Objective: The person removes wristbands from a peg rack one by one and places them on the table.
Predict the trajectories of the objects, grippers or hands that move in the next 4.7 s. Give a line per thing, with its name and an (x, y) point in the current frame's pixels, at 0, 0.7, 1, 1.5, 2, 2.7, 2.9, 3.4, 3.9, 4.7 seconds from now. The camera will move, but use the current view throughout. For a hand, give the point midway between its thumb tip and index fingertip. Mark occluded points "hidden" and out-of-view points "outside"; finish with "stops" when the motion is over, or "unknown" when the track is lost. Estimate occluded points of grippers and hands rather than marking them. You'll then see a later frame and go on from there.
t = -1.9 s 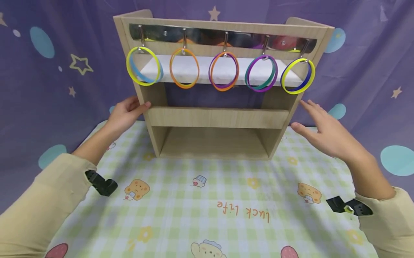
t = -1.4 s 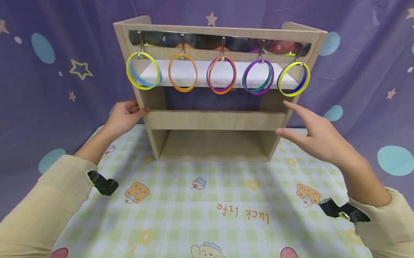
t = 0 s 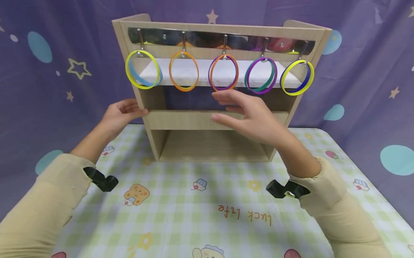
yellow wristband: (142, 70) (142, 70) (142, 70) (142, 70) (142, 70) (138, 69) (138, 69) (137, 68) (138, 89) (151, 119)
right hand: (207, 107) (185, 100) (175, 94) (154, 82) (150, 77) (143, 73) (143, 71) (145, 67) (148, 82) (160, 110)

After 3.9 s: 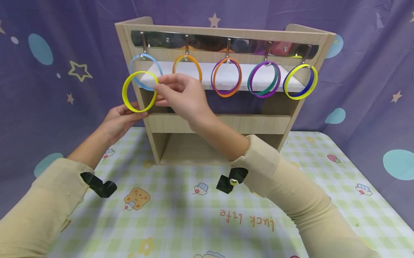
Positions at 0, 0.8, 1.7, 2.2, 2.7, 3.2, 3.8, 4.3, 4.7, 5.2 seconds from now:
yellow wristband: (140, 92) (154, 122) (169, 155) (169, 162) (171, 168) (170, 182) stops
right hand: (150, 85) (162, 114) (172, 149) (174, 158) (176, 165) (174, 177) (175, 177) (177, 167) (175, 155) (170, 144)

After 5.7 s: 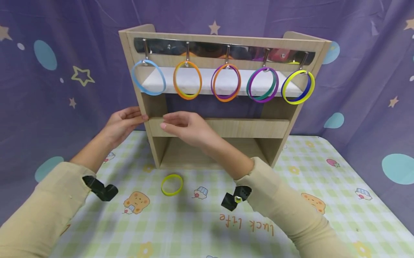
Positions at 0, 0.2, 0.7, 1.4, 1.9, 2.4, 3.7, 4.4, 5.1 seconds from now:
light blue wristband: (149, 77) (149, 77) (149, 77) (146, 77) (139, 75) (140, 75) (162, 126) (176, 154) (191, 169)
right hand: (158, 123) (155, 112) (152, 96) (150, 91) (147, 87) (150, 85) (166, 116) (181, 146) (196, 163)

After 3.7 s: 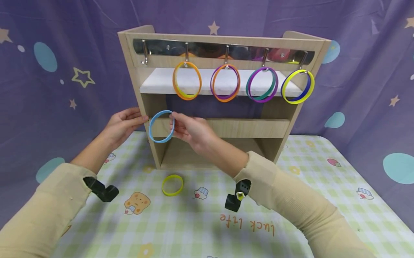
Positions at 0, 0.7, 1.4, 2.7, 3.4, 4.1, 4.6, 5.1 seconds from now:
light blue wristband: (162, 127) (176, 155) (191, 169) (199, 185) stops
right hand: (166, 117) (181, 147) (196, 163) (202, 176) (205, 175) (206, 160) (205, 147) (202, 138)

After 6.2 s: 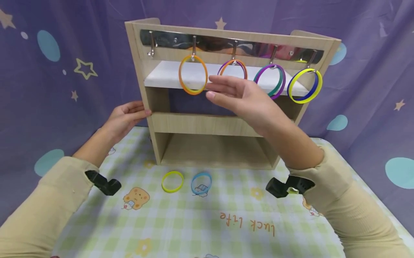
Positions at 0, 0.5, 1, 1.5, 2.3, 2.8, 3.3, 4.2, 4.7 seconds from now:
orange wristband: (193, 75) (191, 75) (189, 74) (189, 75) (185, 87) (196, 118) (206, 134) (226, 166) (226, 180)
right hand: (204, 87) (199, 81) (197, 77) (193, 73) (193, 81) (201, 112) (212, 128) (231, 160) (230, 175)

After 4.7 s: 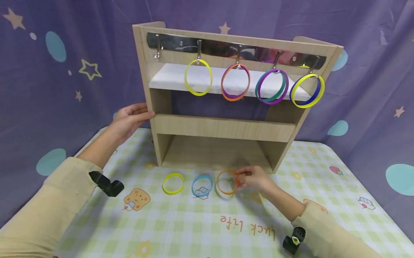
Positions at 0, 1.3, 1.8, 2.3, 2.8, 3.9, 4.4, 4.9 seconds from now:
right hand: (231, 177) (235, 177) (233, 165) (227, 151) (216, 134) (206, 84) (202, 79) (202, 77)

